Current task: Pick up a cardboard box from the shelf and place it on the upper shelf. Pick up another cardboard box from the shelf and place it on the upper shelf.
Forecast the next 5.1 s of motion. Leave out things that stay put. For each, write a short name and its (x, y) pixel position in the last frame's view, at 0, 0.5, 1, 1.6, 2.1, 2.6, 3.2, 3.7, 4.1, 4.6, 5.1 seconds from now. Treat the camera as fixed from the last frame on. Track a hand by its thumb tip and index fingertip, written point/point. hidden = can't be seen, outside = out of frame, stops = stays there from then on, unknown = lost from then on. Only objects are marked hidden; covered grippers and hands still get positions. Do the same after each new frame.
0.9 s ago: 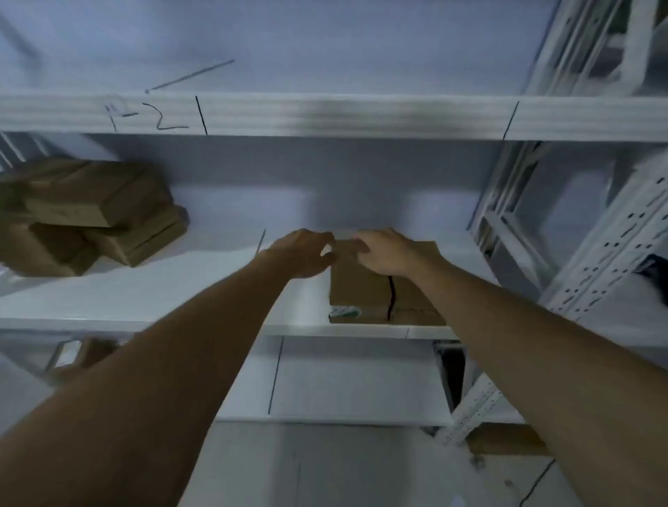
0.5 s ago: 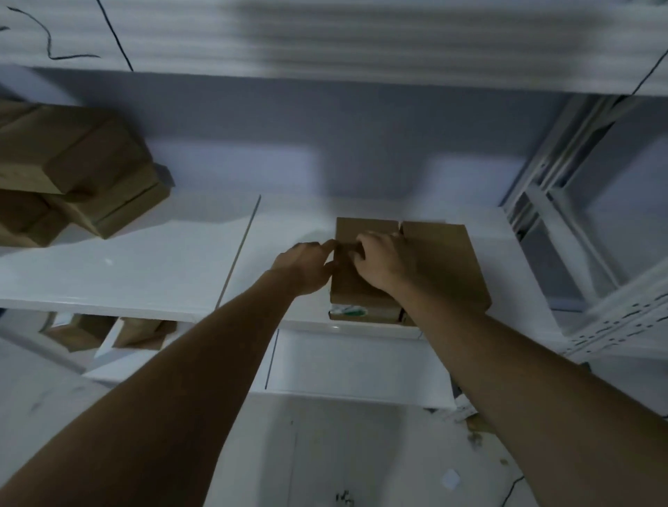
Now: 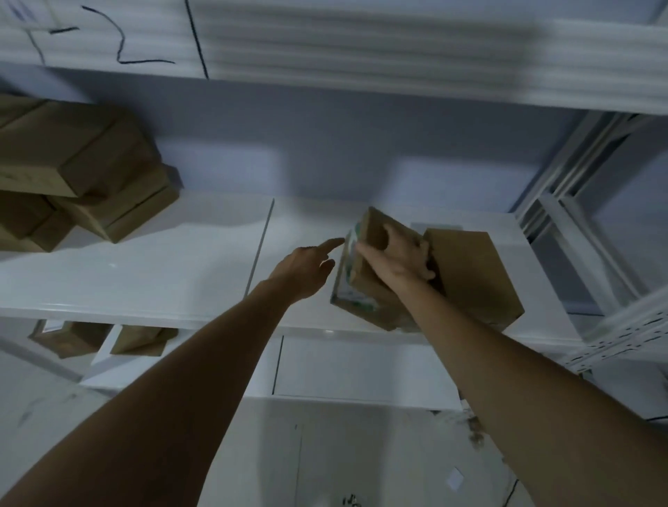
cardboard box with green and white tape: (378, 270) (344, 221) (325, 236) (202, 283) outside hidden outside outside stops
plain cardboard box with white shipping label: (472, 278) (472, 278) (472, 278) (472, 278) (472, 278) (472, 278) (472, 278) (472, 278) (472, 278) (472, 278) (452, 286)
left hand: (331, 258)/(338, 236) (327, 214)/(305, 192) (285, 231)/(278, 197) (98, 306)/(104, 227) unknown
right hand: (352, 243)/(377, 231) (390, 218)/(387, 202) (346, 247)/(359, 216) (259, 290)/(281, 223) outside/(5, 117) unknown

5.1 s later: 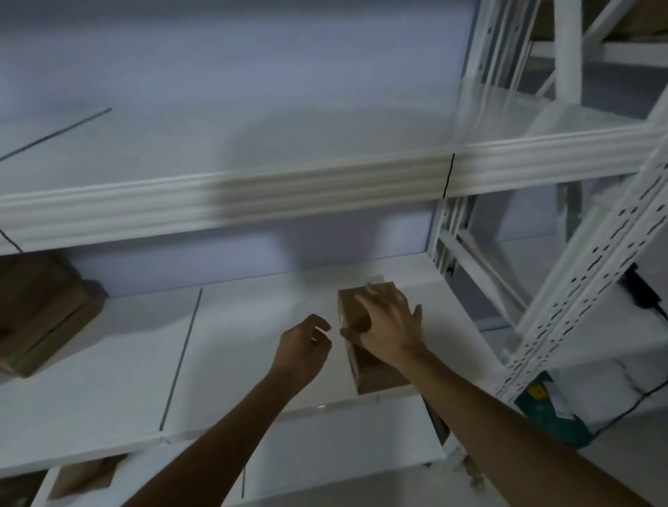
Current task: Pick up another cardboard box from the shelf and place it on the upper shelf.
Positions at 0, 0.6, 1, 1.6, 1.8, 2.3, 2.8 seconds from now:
plain cardboard box with white shipping label: (376, 339) (368, 313) (354, 308) (316, 326) (280, 341) (53, 392) outside
left hand: (317, 340)/(326, 333) (319, 324)/(320, 325) (320, 323)/(314, 298) (249, 364)/(251, 312) (189, 403)/(194, 334) outside unknown
right hand: (340, 337)/(357, 300) (381, 297)/(363, 296) (388, 303)/(386, 280) (342, 357)/(346, 307) (308, 376)/(307, 324) outside/(35, 374) unknown

